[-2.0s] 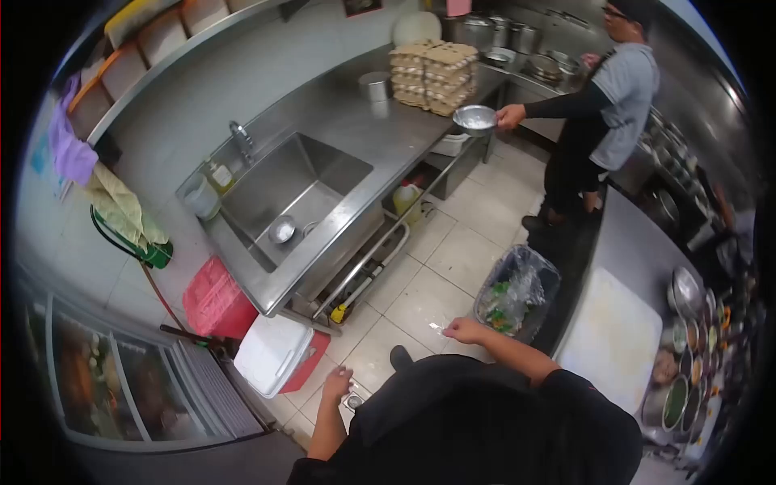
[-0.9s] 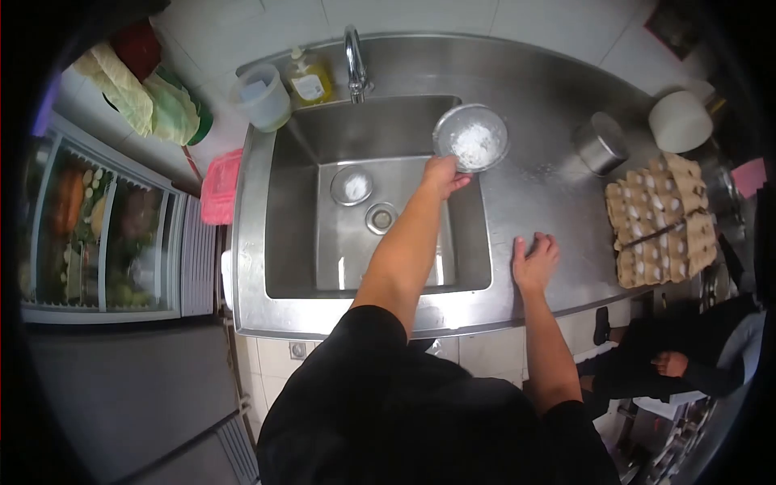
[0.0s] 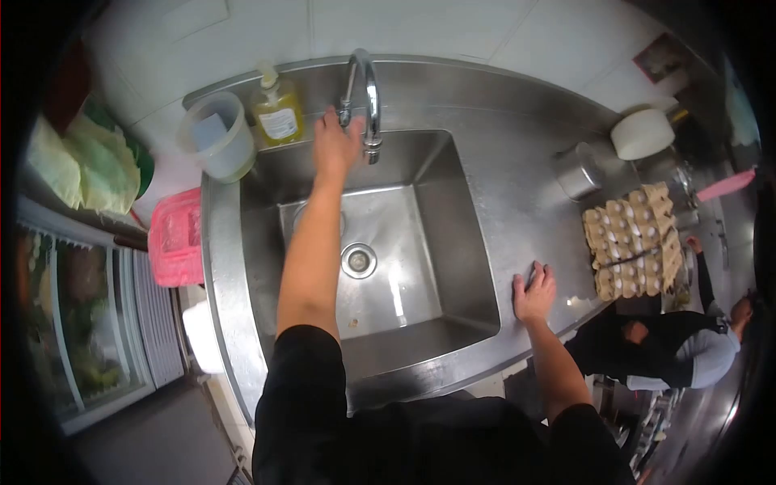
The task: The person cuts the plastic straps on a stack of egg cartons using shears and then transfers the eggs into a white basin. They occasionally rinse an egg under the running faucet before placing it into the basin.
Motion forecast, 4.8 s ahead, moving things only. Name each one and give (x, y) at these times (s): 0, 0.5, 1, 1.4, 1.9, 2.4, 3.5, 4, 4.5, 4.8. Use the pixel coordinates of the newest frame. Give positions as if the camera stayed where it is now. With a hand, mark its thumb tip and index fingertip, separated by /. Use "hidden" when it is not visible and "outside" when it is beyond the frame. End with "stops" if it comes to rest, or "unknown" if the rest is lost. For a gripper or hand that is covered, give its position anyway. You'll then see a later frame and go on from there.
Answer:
steel bowl with white residue: (318, 222) (318, 222) (331, 220) (362, 250) (382, 257) (373, 270) (377, 256) stops
chrome gooseneck faucet: (363, 99) (364, 102) (364, 102) (364, 102) (342, 107) (358, 102) stops
black-handled shears: hidden hidden hidden hidden hidden hidden hidden hidden (656, 250) (671, 296)
long knotted black plastic strap: (643, 253) (643, 253) (643, 253) (643, 253) (643, 253) (643, 253) (643, 253) (643, 253) (643, 253) (673, 230)
left hand: (354, 122)/(328, 114) (366, 231)/(364, 231) (331, 244)/(326, 242) (344, 246)/(337, 237) (309, 141)/(317, 138) (366, 241)/(363, 241) (371, 401)/(352, 392) (654, 301)/(649, 267) (681, 291)/(680, 280) (688, 253)/(682, 244)
right hand: (518, 276)/(540, 263) (463, 264)/(493, 232) (477, 272)/(504, 236) (478, 271)/(505, 237) (480, 274)/(505, 239) (480, 281)/(503, 247) unknown

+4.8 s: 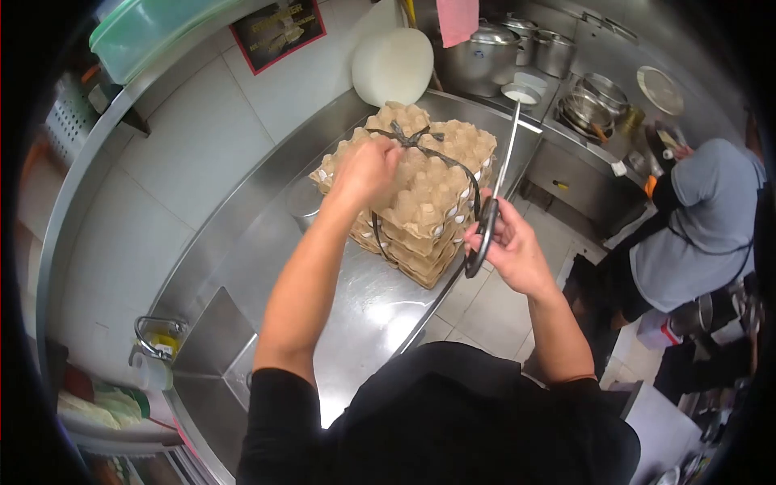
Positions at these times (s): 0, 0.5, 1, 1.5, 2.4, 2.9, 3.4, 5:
black-handled shears: (492, 204) (470, 199) (424, 170) (414, 171) (443, 175) (394, 141) (398, 142) outside
long knotted black plastic strap: (410, 141) (403, 135) (402, 134) (397, 133) (412, 126) (411, 123) (406, 122) (386, 143)
short black plastic strap piece: hidden hidden hidden hidden (363, 178) (361, 176) (365, 182) (314, 264)
left hand: (399, 159)/(393, 157) (391, 141)/(389, 152) (392, 136)/(390, 149) (388, 133)/(391, 142) (386, 116)/(382, 115) (379, 113)/(375, 112) (380, 112)/(375, 111) (245, 242)/(248, 246)
right hand: (472, 241)/(483, 192) (498, 201)/(459, 200) (430, 152)/(434, 174) (434, 144)/(433, 171) (459, 149)/(441, 178) (398, 108)/(387, 137) (393, 119)/(396, 141) (106, 55)/(93, 39)

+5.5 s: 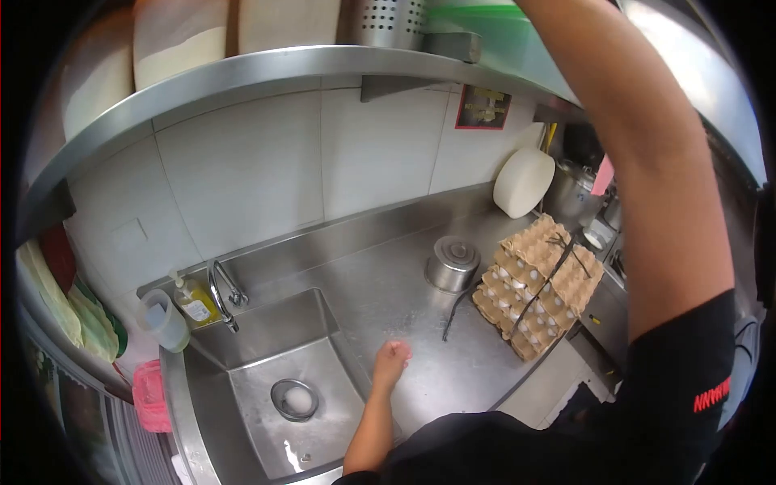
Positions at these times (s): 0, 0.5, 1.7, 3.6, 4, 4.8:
long knotted black plastic strap: (570, 247) (570, 247) (586, 238) hidden outside outside
empty cardboard egg tray: (555, 259) (555, 259) (565, 266) (579, 277) stops

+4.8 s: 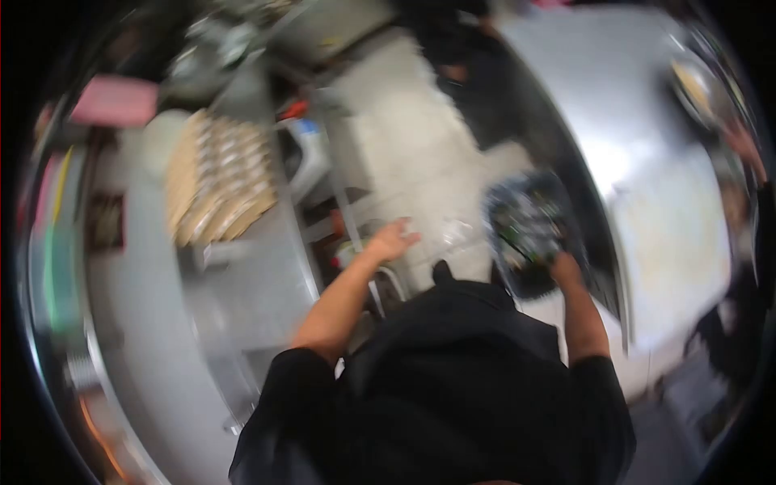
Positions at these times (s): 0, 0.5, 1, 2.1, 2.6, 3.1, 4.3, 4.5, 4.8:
long knotted black plastic strap: (533, 242) hidden hidden (542, 226) (542, 226) (542, 226) hidden hidden hidden
empty cardboard egg tray: (188, 176) (180, 180) (162, 147) (225, 87) (207, 109) hidden hidden hidden hidden
lined grey trash bin: (531, 233) (531, 233) (531, 233) (534, 211) (543, 236) stops
left hand: (419, 235)/(404, 217) (201, 204)/(180, 194) (158, 189)/(155, 183) (230, 80)/(223, 72) (480, 111)/(485, 88) (642, 203)/(639, 174) (663, 214)/(665, 186) (693, 291)/(693, 277) (691, 321)/(688, 310)
right hand: (546, 261)/(556, 260) (367, 176)/(372, 160) (414, 173)/(428, 163) (512, 238)/(520, 250) (561, 332)/(565, 337) (546, 426)/(541, 422) (690, 309)/(682, 310) (683, 308)/(676, 313) (707, 310)/(701, 312)

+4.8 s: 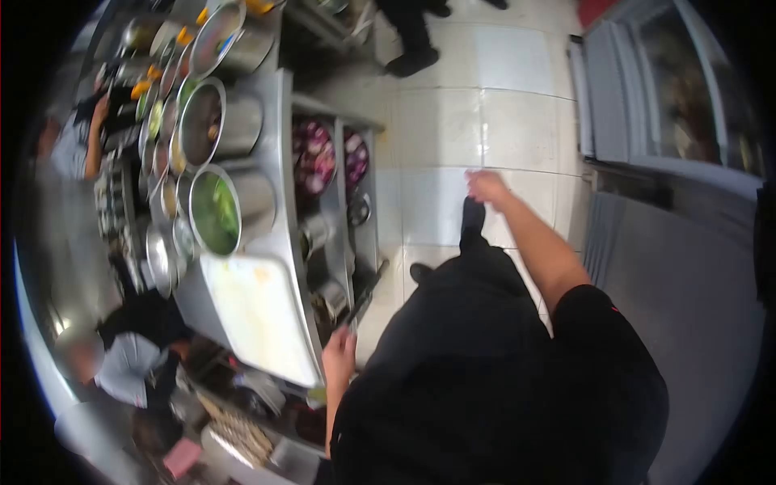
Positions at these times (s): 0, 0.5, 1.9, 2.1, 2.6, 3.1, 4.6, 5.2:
white plastic basin of eggs: hidden hidden (371, 28) (384, 25) (431, 76) (442, 264) (310, 462) (298, 458)
left hand: (354, 336)/(345, 329) (402, 301)/(402, 296) (378, 28)/(381, 27) (401, 30)/(401, 27) (451, 98)/(453, 100) (497, 301)/(497, 295) outside/(330, 484) (298, 477)/(299, 470)
right hand: (466, 173)/(467, 181) (418, 118)/(422, 127) (555, 39)/(561, 48) (531, 19)/(537, 26) (468, 17)/(479, 33) (445, 225)/(441, 220) (288, 465)/(287, 462) (270, 456)/(270, 452)

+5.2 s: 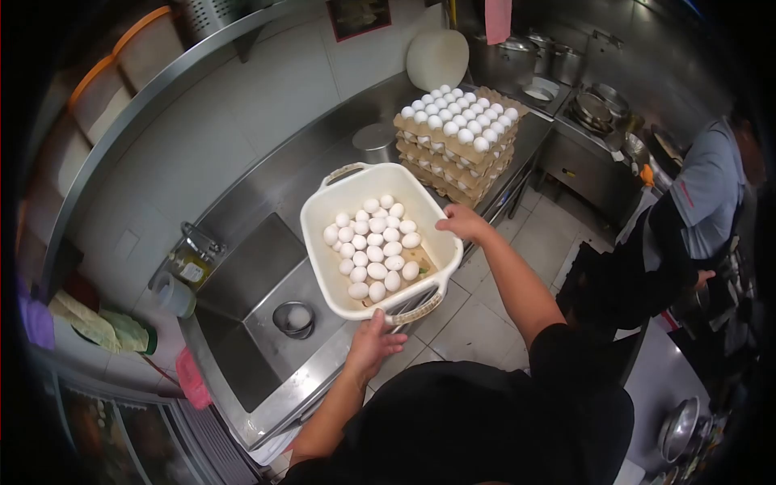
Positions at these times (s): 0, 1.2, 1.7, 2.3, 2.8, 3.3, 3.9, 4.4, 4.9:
white plastic basin of eggs: (380, 242) (383, 221) (382, 226) (384, 219) stops
white egg: (481, 144) (480, 145) (480, 127) (421, 187) (418, 198) (557, 230) (614, 295) (559, 229) (531, 289)
left hand: (379, 312)/(391, 315) (424, 257)/(418, 246) (420, 255)/(412, 244) (421, 200)/(410, 187) (421, 211)/(409, 197) (549, 239)/(554, 223) (610, 299)/(616, 294) (555, 237)/(559, 223) (522, 292)/(532, 281)
right hand: (437, 226)/(440, 223) (478, 154)/(486, 140) (478, 124)/(477, 126) (429, 182)/(417, 178) (428, 207)/(416, 191) (553, 243)/(557, 226) (612, 320)/(618, 313) (560, 270)/(569, 256) (525, 303)/(547, 284)

